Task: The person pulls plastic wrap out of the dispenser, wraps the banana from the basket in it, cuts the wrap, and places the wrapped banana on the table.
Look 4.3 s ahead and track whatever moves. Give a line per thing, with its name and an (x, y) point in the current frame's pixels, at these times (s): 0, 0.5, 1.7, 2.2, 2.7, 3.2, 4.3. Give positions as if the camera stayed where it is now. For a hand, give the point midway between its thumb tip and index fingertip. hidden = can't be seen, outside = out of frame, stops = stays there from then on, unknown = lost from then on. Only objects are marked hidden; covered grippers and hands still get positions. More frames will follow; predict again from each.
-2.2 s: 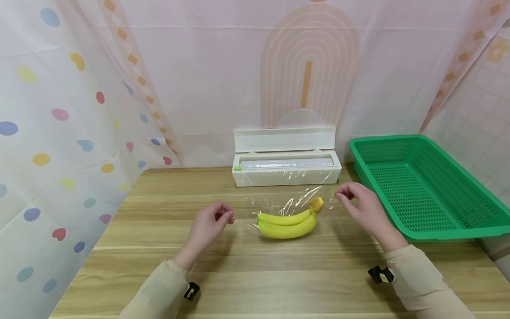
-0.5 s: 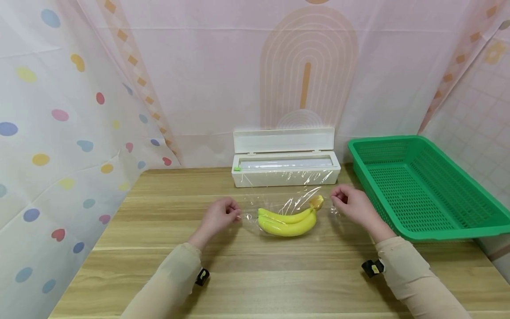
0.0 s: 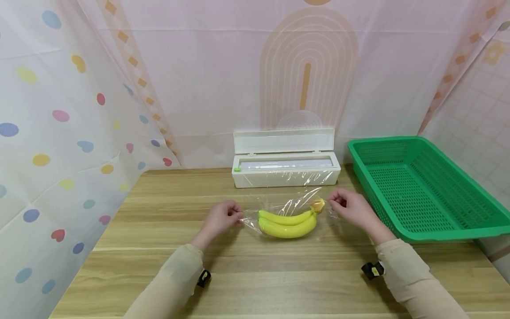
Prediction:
left hand: (231, 215) (231, 217) (219, 210) (223, 213) (249, 233) (254, 232) (258, 225)
right hand: (318, 202) (318, 203) (326, 202) (326, 201) (301, 228) (291, 228) (291, 223)

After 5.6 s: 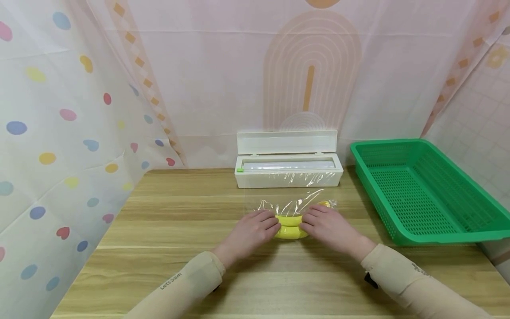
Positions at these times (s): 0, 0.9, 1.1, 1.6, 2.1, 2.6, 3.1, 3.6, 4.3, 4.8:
yellow banana bunch: (291, 227) (293, 226) (293, 225) (292, 222) (291, 220) (290, 217) (289, 215) (288, 213) (288, 209) (287, 206)
clear plastic wrap sheet: (290, 206) (291, 206) (291, 205) (291, 205) (291, 204) (290, 202) (289, 202) (288, 200) (288, 196) (287, 194)
left hand: (262, 224) (263, 223) (263, 220) (262, 218) (262, 216) (262, 214) (261, 210) (261, 207) (260, 203) (260, 200)
right hand: (294, 225) (299, 218) (299, 216) (296, 220) (295, 216) (294, 214) (293, 211) (292, 207) (293, 202) (292, 196)

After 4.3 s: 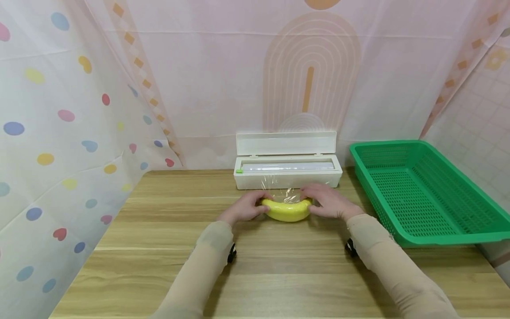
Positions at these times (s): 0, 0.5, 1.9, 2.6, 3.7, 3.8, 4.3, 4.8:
yellow banana bunch: (288, 210) (287, 207) (281, 187) (280, 182) (283, 192) (283, 194) (283, 199) (284, 201)
clear plastic wrap sheet: (288, 197) (287, 195) (282, 185) (280, 181) (283, 189) (283, 190) (283, 193) (284, 195)
left hand: (259, 205) (259, 201) (257, 185) (258, 186) (255, 191) (255, 190) (254, 191) (250, 190)
right hand: (292, 203) (291, 197) (282, 179) (281, 174) (284, 186) (284, 188) (285, 195) (290, 189)

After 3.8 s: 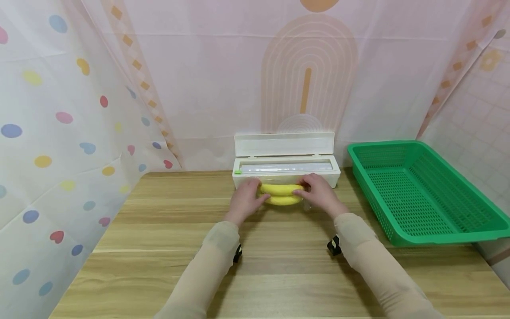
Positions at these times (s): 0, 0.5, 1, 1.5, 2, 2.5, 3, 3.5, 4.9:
left hand: (254, 191) (252, 192) (249, 191) (238, 188) (227, 180) (226, 177) (228, 169) (234, 169) (232, 172)
right hand: (283, 189) (284, 195) (289, 189) (291, 186) (283, 184) (275, 179) (266, 179) (261, 180) (250, 173)

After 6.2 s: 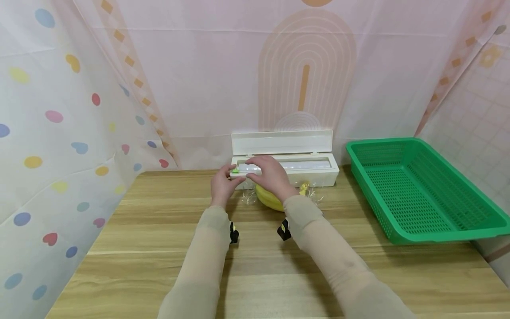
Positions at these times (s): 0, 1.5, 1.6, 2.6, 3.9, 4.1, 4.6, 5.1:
right hand: (235, 168) (226, 171) (226, 171) (220, 172) (225, 173) (225, 174) stops

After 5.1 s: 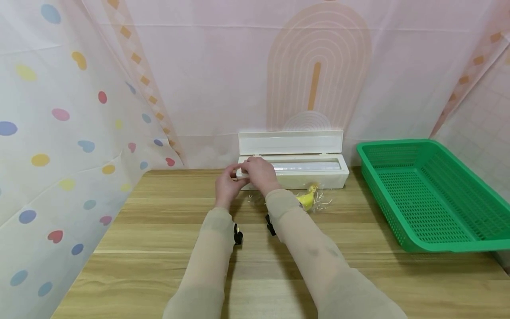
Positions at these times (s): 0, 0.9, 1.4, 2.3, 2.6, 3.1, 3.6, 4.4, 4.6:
right hand: (236, 175) (244, 171) (247, 172) (254, 171) (257, 172) (261, 172) (265, 172) (272, 171) (273, 171)

